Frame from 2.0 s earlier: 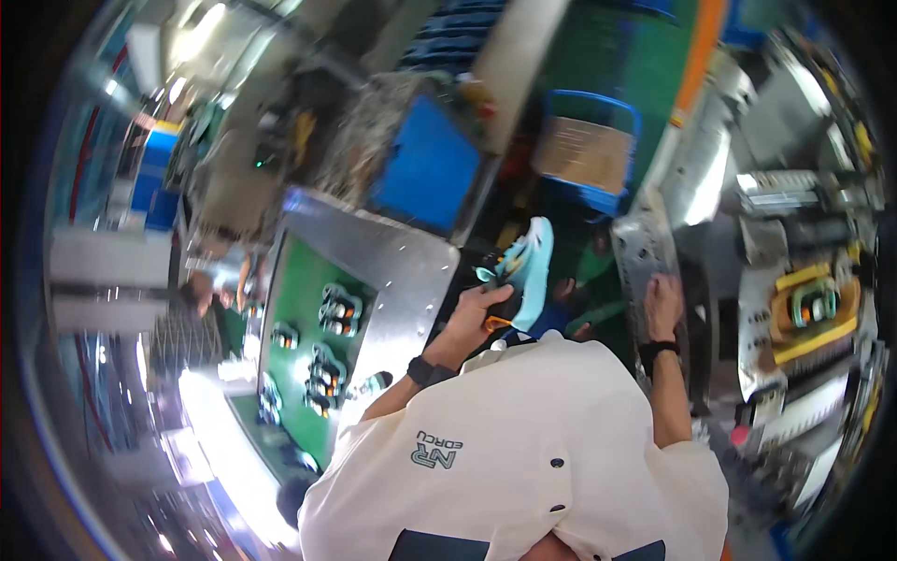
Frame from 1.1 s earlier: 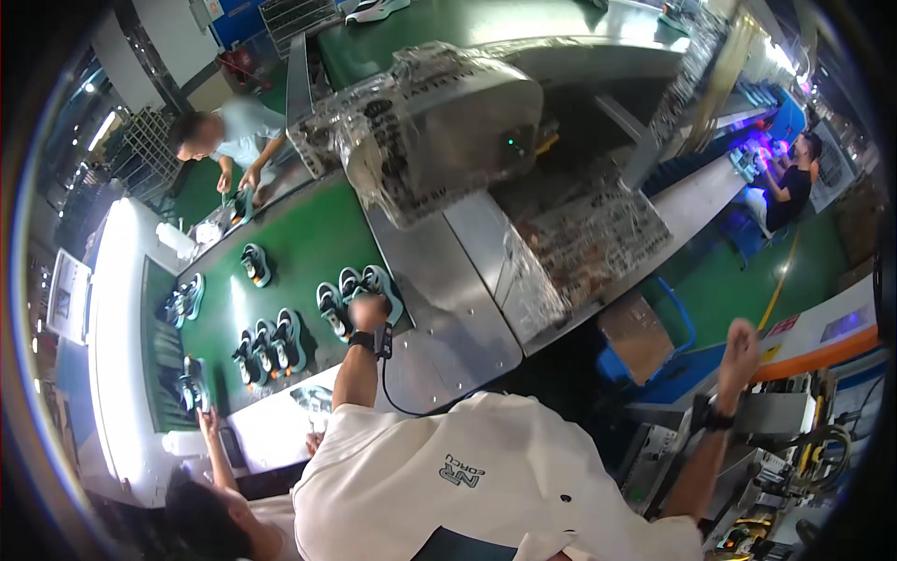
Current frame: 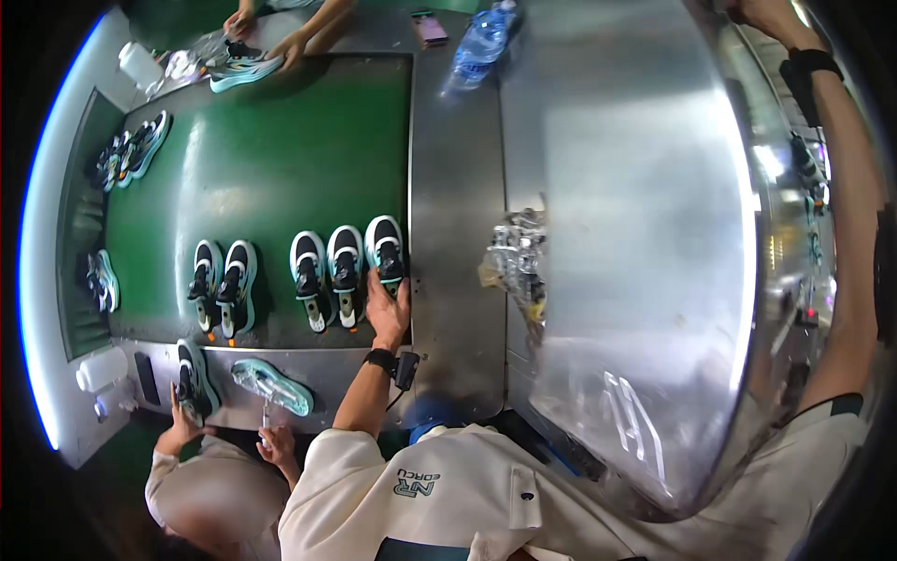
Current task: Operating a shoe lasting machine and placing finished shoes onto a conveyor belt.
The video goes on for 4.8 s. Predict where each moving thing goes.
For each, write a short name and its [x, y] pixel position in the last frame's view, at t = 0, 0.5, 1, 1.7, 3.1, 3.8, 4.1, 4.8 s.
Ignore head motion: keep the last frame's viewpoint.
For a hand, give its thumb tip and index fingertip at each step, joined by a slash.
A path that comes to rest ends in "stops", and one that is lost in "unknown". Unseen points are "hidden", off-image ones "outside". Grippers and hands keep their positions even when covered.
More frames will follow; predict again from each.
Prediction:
black and aqua sneaker: [385, 252] [351, 272] [389, 272] stops
black and aqua sneaker: hidden [830, 146] outside outside outside outside hidden hidden
black and aqua sneaker: hidden hidden hidden outside [582, 543] [495, 484] [483, 414] [386, 114]
left hand: [405, 282]/[375, 266] [390, 279]/[367, 257] [623, 539]/[645, 498] outside [561, 525]/[559, 518] [450, 460]/[464, 448] [453, 377]/[452, 369] [397, 137]/[388, 126]
right hand: [754, 18]/outside [842, 204]/[852, 189] outside/[708, 559] outside outside [573, 524]/[576, 523] [723, 501]/[733, 499] [768, 64]/[777, 35]

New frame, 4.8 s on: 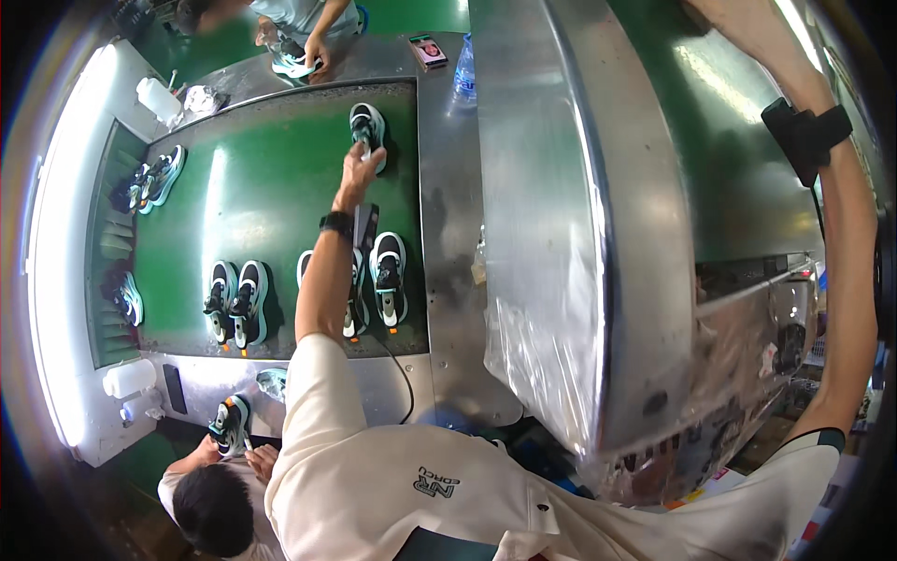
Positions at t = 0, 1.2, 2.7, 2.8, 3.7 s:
black and aqua sneaker: [367, 135] [383, 159] stops
black and aqua sneaker: hidden [721, 37] outside outside outside
left hand: [383, 154]/[374, 147] [527, 424]/[537, 404] outside outside outside
right hand: outside [766, 99]/[770, 58] outside outside outside

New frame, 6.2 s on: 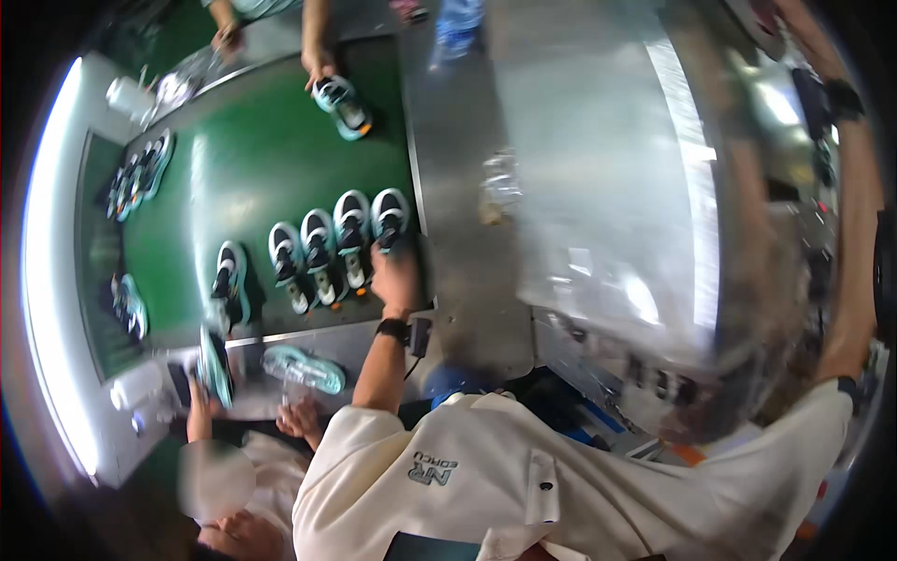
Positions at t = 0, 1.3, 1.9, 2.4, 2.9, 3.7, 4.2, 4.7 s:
black and aqua sneaker: hidden outside outside outside [595, 554] outside hidden hidden
black and aqua sneaker: hidden outside [585, 556] outside [638, 530] [564, 516] [468, 304] [383, 96]
left hand: [404, 256]/[374, 243] outside/[601, 555] [567, 551]/[584, 539] [590, 558]/[588, 553] [620, 510]/[624, 493] [533, 489]/[531, 477] [441, 295]/[441, 291] [412, 151]/[417, 140]

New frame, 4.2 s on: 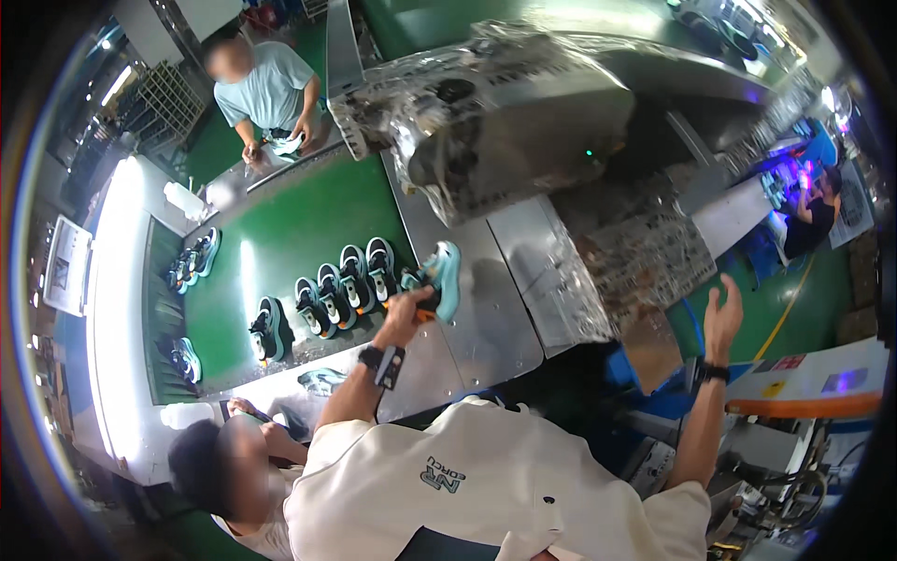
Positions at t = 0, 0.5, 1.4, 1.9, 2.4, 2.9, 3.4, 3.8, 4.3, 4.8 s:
black and aqua sneaker: [436, 282] [354, 178] hidden hidden hidden hidden hidden hidden hidden hidden
black and aqua sneaker: hidden hidden [653, 9] [653, 9] outside [648, 8] [674, 244] [662, 235] [650, 227] [674, 221]
left hand: [426, 294]/[429, 294] [382, 205]/[385, 200] [704, 262]/[696, 221] outside outside outside [636, 191]/[618, 179] [628, 255]/[633, 200] [636, 257]/[638, 197] [639, 259]/[634, 205]
right hand: [719, 289]/[725, 276] [715, 247]/[716, 260] [682, 245]/[687, 245] [673, 246]/[682, 246] [674, 248]/[684, 245] [673, 247]/[683, 240] [670, 282]/[693, 242] [648, 265]/[680, 237] [655, 236]/[670, 206] [684, 234]/[702, 220]

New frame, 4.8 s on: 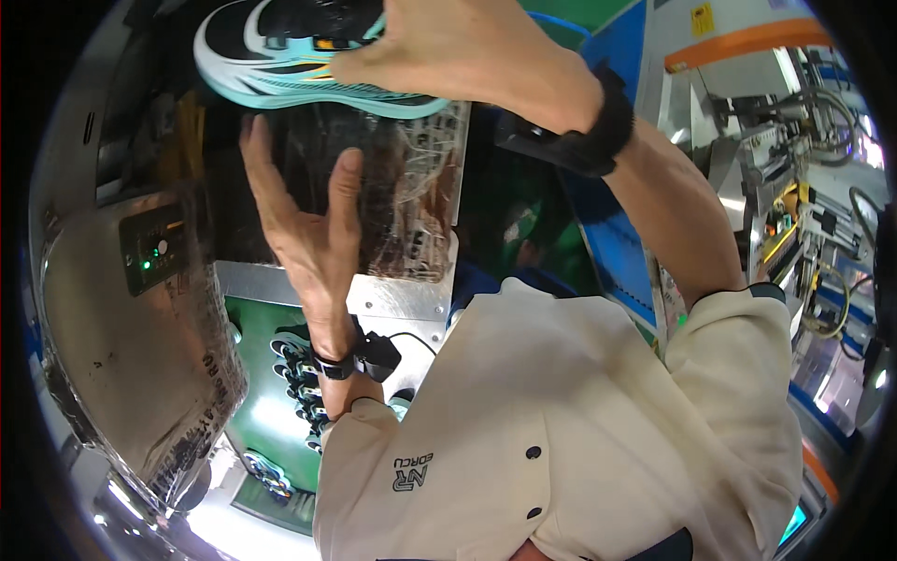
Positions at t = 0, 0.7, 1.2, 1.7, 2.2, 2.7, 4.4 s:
black and aqua sneaker: [315, 59] [764, 250] [781, 356] [795, 328] [774, 213] [793, 233] hidden
black and aqua sneaker: hidden [822, 295] [799, 249] [801, 248] [702, 178] [643, 239] [222, 337]
left hand: [356, 151]/[264, 120] [727, 234]/[717, 209] [778, 233]/[766, 208] [775, 228]/[772, 224] [704, 214]/[688, 183] [639, 268]/[623, 251] [331, 300]/[324, 319]
right hand: [350, 46]/outside [751, 278]/[761, 236] [766, 361]/[769, 360] [790, 333]/[790, 335] [773, 208]/[777, 218] [706, 218]/[708, 214] unknown

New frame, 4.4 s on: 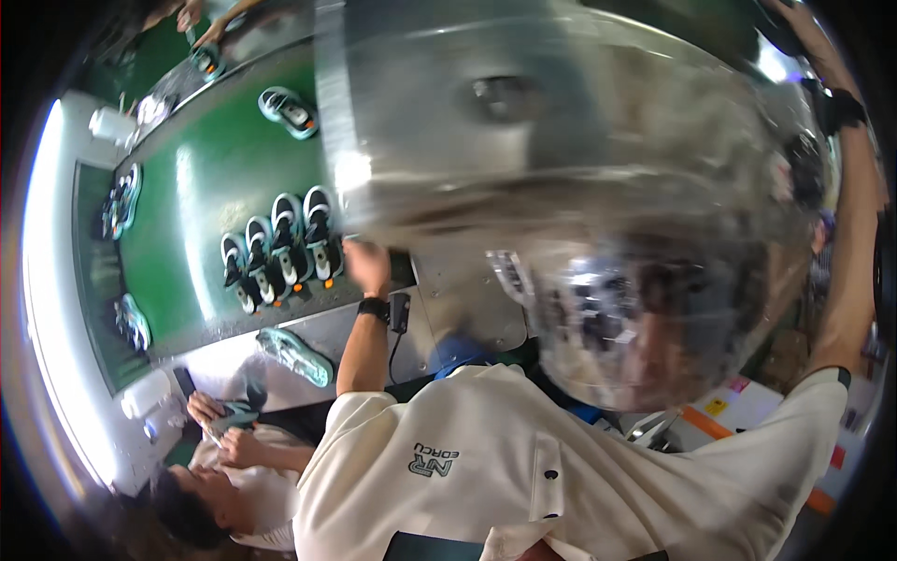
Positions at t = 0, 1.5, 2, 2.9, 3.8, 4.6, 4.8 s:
black and aqua sneaker: hidden outside [610, 533] [649, 494] [527, 444] [355, 137] [319, 101]
black and aqua sneaker: hidden outside outside [610, 531] [620, 546] hidden hidden
left hand: [380, 239]/[351, 236] outside/[599, 551] [594, 527]/[609, 517] [635, 475]/[638, 459] [486, 432]/[498, 413] [353, 139]/[349, 145] [331, 110]/[321, 106]
right hand: outside outside outside [612, 523]/[608, 532] [617, 456]/[623, 454] unknown

